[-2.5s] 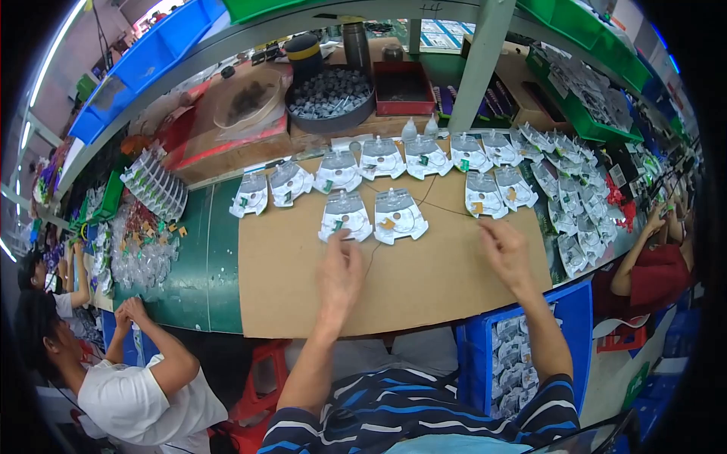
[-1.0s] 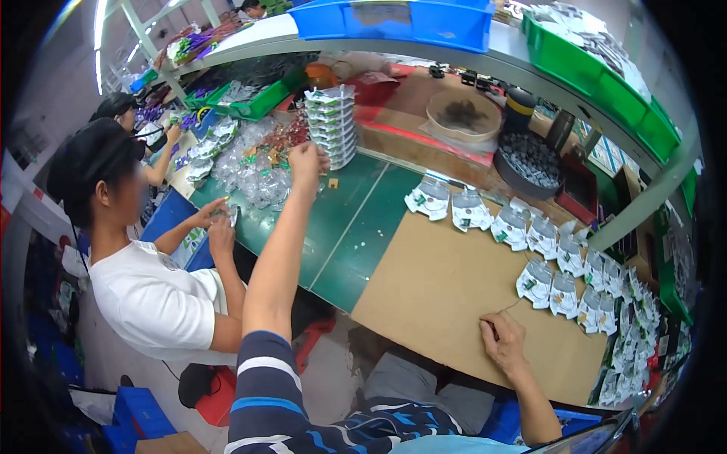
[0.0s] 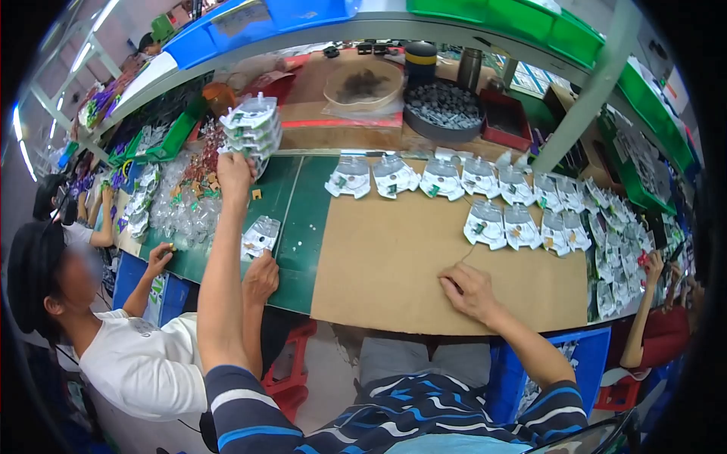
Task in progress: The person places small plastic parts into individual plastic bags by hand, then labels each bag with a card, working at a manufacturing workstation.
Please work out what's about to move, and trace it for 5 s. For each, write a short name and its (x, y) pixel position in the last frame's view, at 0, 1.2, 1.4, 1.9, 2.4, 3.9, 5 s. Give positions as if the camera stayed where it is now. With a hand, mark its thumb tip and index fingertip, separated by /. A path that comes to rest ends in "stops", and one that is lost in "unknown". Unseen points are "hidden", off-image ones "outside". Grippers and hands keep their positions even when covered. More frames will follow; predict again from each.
stack of white plastic shells: (251, 128) (349, 217) (349, 217) (395, 241) hidden hidden hidden
white plastic shell with green circuit board: hidden hidden hidden hidden (429, 281) (577, 276) (577, 276)
white plastic shell with orange circuit board: (260, 237) (260, 237) (260, 237) (260, 237) (260, 237) (316, 268) (552, 282)
left hand: (238, 154)/(244, 161) (320, 232)/(324, 223) (324, 230)/(325, 224) (359, 264)/(354, 260) (402, 293)/(401, 288) (289, 283)/(282, 274) (241, 187)/(241, 182)
right hand: (446, 280)/(446, 278) (431, 229)/(431, 221) (418, 229)/(426, 218) (431, 247)/(428, 233) (469, 238)/(475, 227) (433, 323)/(437, 301) (499, 302)/(497, 296)

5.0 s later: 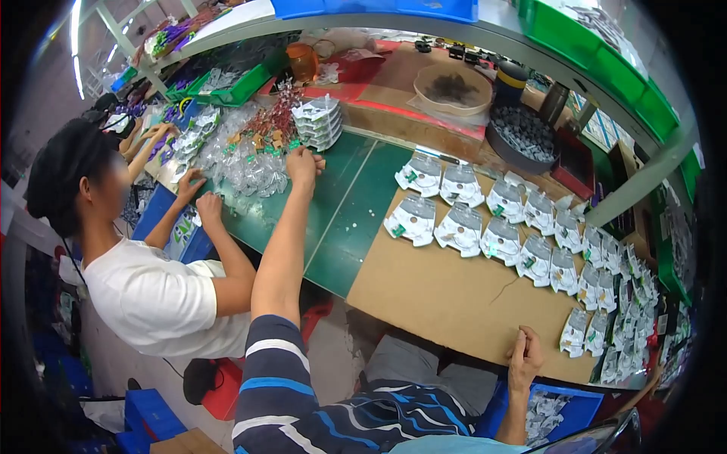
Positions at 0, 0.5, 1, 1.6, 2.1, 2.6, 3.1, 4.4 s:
stack of white plastic shells: (317, 123) (319, 122) (325, 123) (326, 139) (432, 281) (447, 275) hidden hidden
white plastic shell with green circuit board: hidden hidden hidden hidden hidden hidden (443, 273) (525, 318)
white plastic shell: hidden hidden hidden hidden hidden hidden (392, 259) (441, 285)
left hand: (306, 149)/(307, 145) (300, 140)/(304, 139) (311, 143)/(313, 147) (305, 168)/(309, 172) (393, 293)/(400, 289) (395, 277)/(399, 273) (356, 270)/(360, 266) (497, 325)/(497, 315)
right hand: (523, 335)/(522, 329) (517, 331)/(516, 327) (518, 330)/(517, 327) (507, 323)/(508, 317) (465, 315)/(483, 293) (503, 309)/(507, 295) (485, 314)/(496, 299) (527, 350)/(540, 333)

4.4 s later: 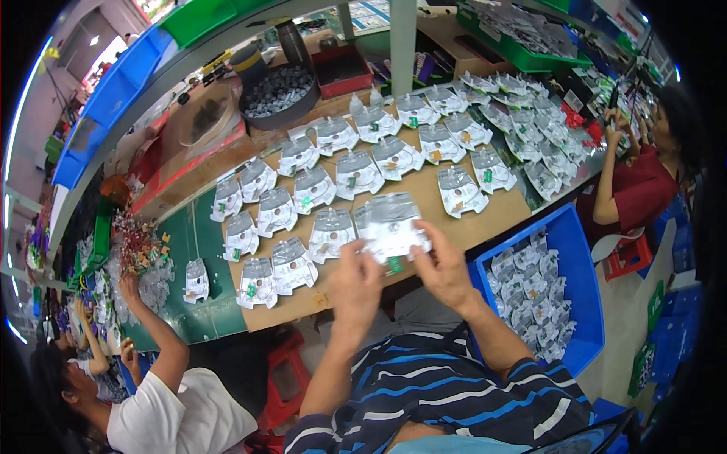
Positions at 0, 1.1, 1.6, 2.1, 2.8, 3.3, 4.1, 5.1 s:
white plastic shell with green circuit board: (390, 227) (374, 226) stops
handful of small grey plastic parts: hidden hidden hidden (290, 100) (283, 103) (294, 84) (350, 212) (374, 287)
left hand: (368, 255)/(363, 247) (389, 270)/(388, 263) (393, 276)/(392, 270) (396, 279)/(393, 269) (394, 277)/(391, 268) (371, 277)/(378, 265) (328, 191)/(341, 177) (372, 255)/(388, 252)
right hand: (418, 250)/(419, 226) (460, 197)/(465, 186) (297, 111)/(302, 85) (283, 107)/(287, 93) (272, 106)/(280, 103) (275, 73)/(281, 80) (340, 167)/(333, 151) (389, 226)/(389, 219)

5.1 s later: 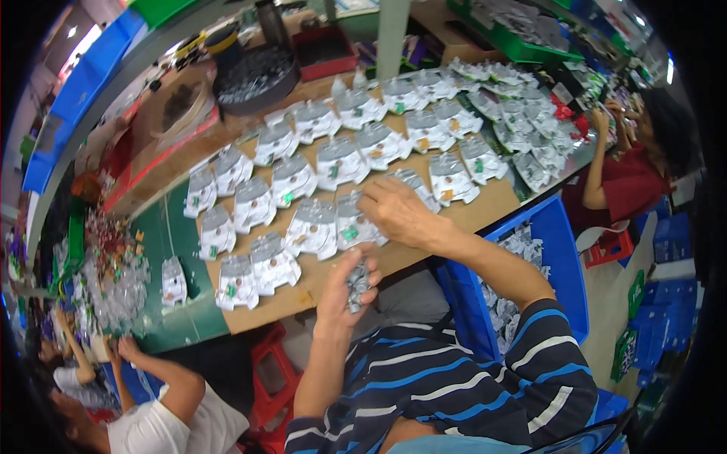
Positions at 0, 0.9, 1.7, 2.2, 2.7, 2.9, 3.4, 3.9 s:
handful of small grey plastic parts: (357, 284) (401, 234) (396, 250) (385, 248) (392, 246) (394, 233) (405, 245) (399, 253)
left hand: (353, 251)/(369, 246) (405, 202)/(416, 200) (409, 223)/(416, 210) (395, 214)/(392, 194) (404, 211)/(406, 192) (404, 201)/(410, 188) (417, 212)/(427, 203) (411, 220)/(420, 209)
right hand: (370, 218)/(369, 211) (433, 153)/(432, 157) (427, 84)/(433, 86) (400, 140)/(398, 149) (409, 190)/(405, 194) (437, 155)/(435, 155) (465, 128)/(463, 124) (460, 129)/(458, 126)

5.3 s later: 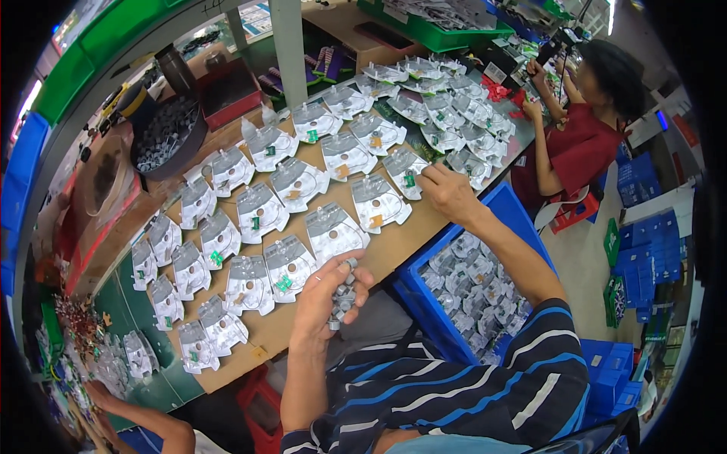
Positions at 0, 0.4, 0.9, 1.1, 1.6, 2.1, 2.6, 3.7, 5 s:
handful of small grey plastic parts: (343, 297) (350, 301) (344, 313) (339, 319) (341, 315) (342, 311) (324, 281) (334, 299) (319, 298)
left hand: (347, 266)/(362, 254) (353, 264)/(362, 263) (352, 283)/(354, 280) (345, 282)/(355, 278) (340, 277)/(354, 271) (335, 267)/(359, 268) (307, 253)/(327, 247) (333, 273)/(336, 259) (324, 280)/(319, 267)
right hand: (429, 182)/(425, 175) (414, 172)/(412, 167) (361, 270)/(364, 264) (387, 209)/(391, 208) (385, 198)/(392, 197) (347, 286)/(343, 271) (354, 144)/(359, 143) (322, 222)/(324, 218) (304, 284)/(304, 274)

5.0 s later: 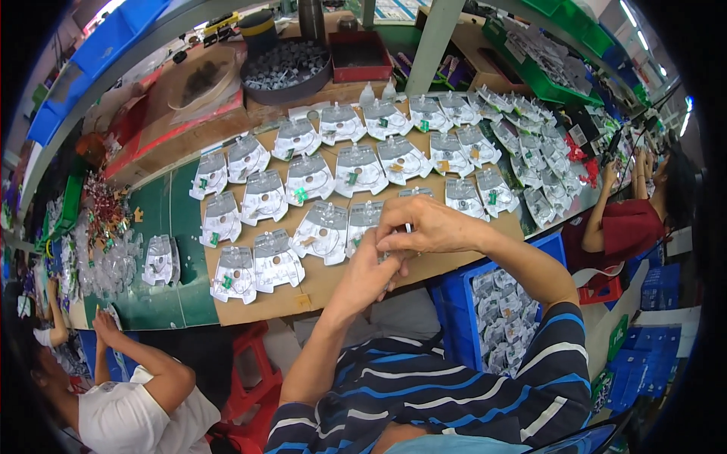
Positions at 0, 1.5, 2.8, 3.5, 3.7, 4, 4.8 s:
handful of small grey plastic parts: (389, 268) (381, 275) (374, 276) (375, 276) (375, 276) (375, 276) (372, 290)
left hand: (403, 252)/(398, 240) (397, 266)/(406, 257) (384, 264)/(395, 257) unknown
right hand: (386, 249)/(387, 240) (392, 110)/(400, 110) (394, 109)/(397, 107) (388, 109)/(389, 112) (390, 117)/(392, 116) (390, 122)/(392, 120) (398, 273)/(379, 259)

